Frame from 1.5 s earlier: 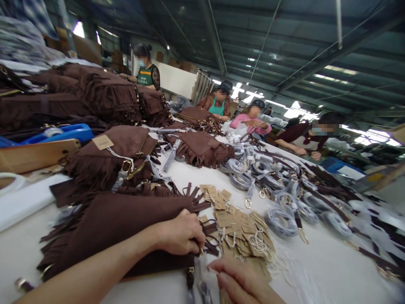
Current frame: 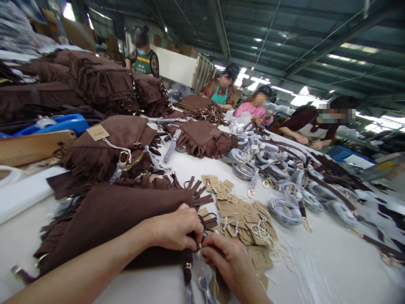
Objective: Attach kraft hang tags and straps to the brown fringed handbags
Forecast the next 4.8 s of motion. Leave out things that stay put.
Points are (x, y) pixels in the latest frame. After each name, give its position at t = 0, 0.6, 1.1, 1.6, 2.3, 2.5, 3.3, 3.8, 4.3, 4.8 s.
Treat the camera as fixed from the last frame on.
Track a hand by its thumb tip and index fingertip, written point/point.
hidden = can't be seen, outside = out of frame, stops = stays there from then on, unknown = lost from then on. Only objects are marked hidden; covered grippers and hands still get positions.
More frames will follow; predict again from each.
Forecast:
kraft hang tag with string: (221, 287) (220, 288) (219, 290) (220, 290) (220, 288) (219, 289) (217, 278) (217, 277) (215, 257) (217, 240)
left hand: (195, 251)/(195, 249) (195, 252)/(196, 244) (193, 247)/(198, 248) (197, 246)/(195, 253) (190, 231)/(194, 232) (195, 231)/(197, 230) (197, 240)/(198, 242) (199, 239)/(199, 241) (198, 230)/(198, 227) (198, 222)/(199, 220)
right hand: (205, 249)/(204, 259) (203, 245)/(202, 254) (202, 245)/(204, 256) (204, 246)/(202, 255) (206, 241)/(201, 243) (200, 242)/(197, 245) (203, 234)/(202, 243) (204, 233)/(201, 238) (223, 267)/(209, 255) (218, 238)/(217, 246)

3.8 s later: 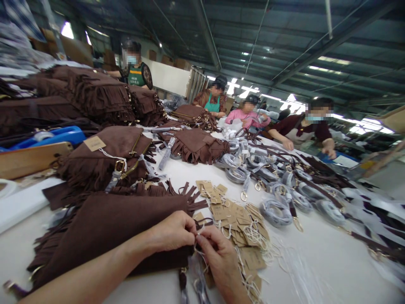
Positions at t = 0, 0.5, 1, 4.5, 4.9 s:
brown fringed handbag: (117, 230) (117, 147) stops
brown fringed handbag: (197, 144) (197, 144) (197, 144) (202, 119) (178, 151)
plastic-wrapped strap with gold clasp: (166, 155) (166, 155) (166, 155) (168, 128) (155, 169)
kraft hang tag with string: (210, 279) (208, 259) (209, 242) hidden hidden
left hand: (193, 242)/(194, 245) (192, 232)/(191, 230) (191, 224)/(192, 223) unknown
right hand: (198, 236)/(195, 242) (217, 270)/(204, 259) (212, 241)/(212, 250) (229, 73)/(228, 76) unknown

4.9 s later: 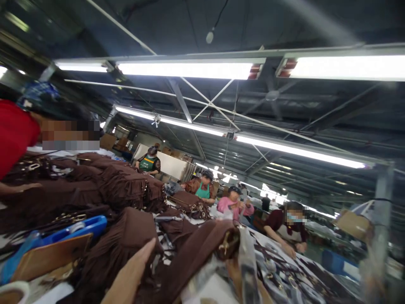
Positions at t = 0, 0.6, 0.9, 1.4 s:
brown fringed handbag: (198, 274) outside outside outside
plastic-wrapped strap with gold clasp: (184, 270) outside hidden hidden

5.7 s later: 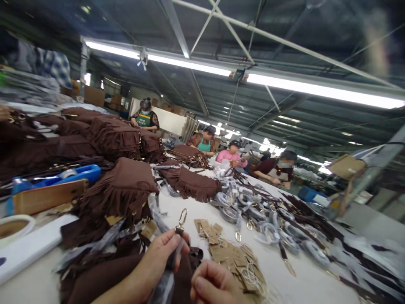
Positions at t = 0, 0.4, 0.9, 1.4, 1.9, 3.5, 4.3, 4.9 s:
brown fringed handbag: (123, 279) (123, 279) (123, 279) (123, 279) (123, 279) outside outside outside
plastic-wrapped strap with gold clasp: (170, 266) (178, 253) (181, 262) (181, 265) (179, 273) outside outside outside
left hand: (185, 233)/(188, 238) (187, 240)/(189, 235) (191, 252)/(192, 256) (190, 240)/(197, 247) (191, 245)/(191, 254) (167, 300)/outside outside (173, 285)/(174, 285)

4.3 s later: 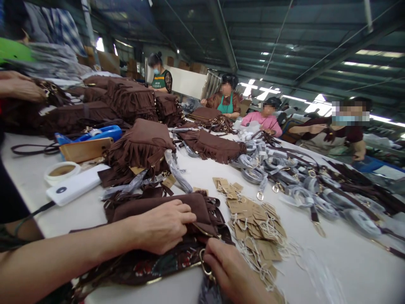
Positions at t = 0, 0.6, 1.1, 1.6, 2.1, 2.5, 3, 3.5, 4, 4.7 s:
brown fringed handbag: (155, 238) (157, 236) (156, 235) (156, 235) (155, 235) (158, 235) (158, 235) (155, 230) (154, 220) (154, 220)
plastic-wrapped strap with gold clasp: (209, 289) (210, 287) (211, 284) (211, 283) (209, 282) (206, 283) (205, 284) (205, 269) (209, 265) (208, 260)
left hand: (188, 243)/(180, 240) (188, 222)/(189, 221) (190, 225)/(189, 228) (190, 225)/(189, 230) (190, 227)/(197, 228) (189, 224)/(197, 226) (194, 223)/(200, 228) (192, 221)/(194, 227) (205, 248)/(208, 251) (204, 248)/(209, 249)
right hand: (208, 255)/(207, 266) (209, 257)/(202, 262) (209, 253)/(205, 261) (208, 251)/(206, 262) (206, 247)/(204, 256) (208, 242)/(203, 248) (208, 238)/(202, 245) (207, 231)/(206, 231) (236, 222)/(220, 219) (216, 224)/(210, 227)

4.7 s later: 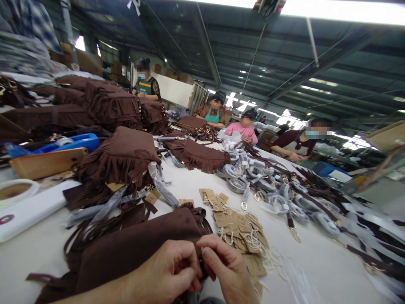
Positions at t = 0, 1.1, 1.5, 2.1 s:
left hand: (191, 281)/(196, 281) (193, 260)/(190, 273) (189, 259)/(185, 270) (188, 260)/(184, 274)
right hand: (204, 249)/(197, 252) (199, 254)/(192, 262) (198, 256)/(191, 266) (197, 265)/(195, 281)

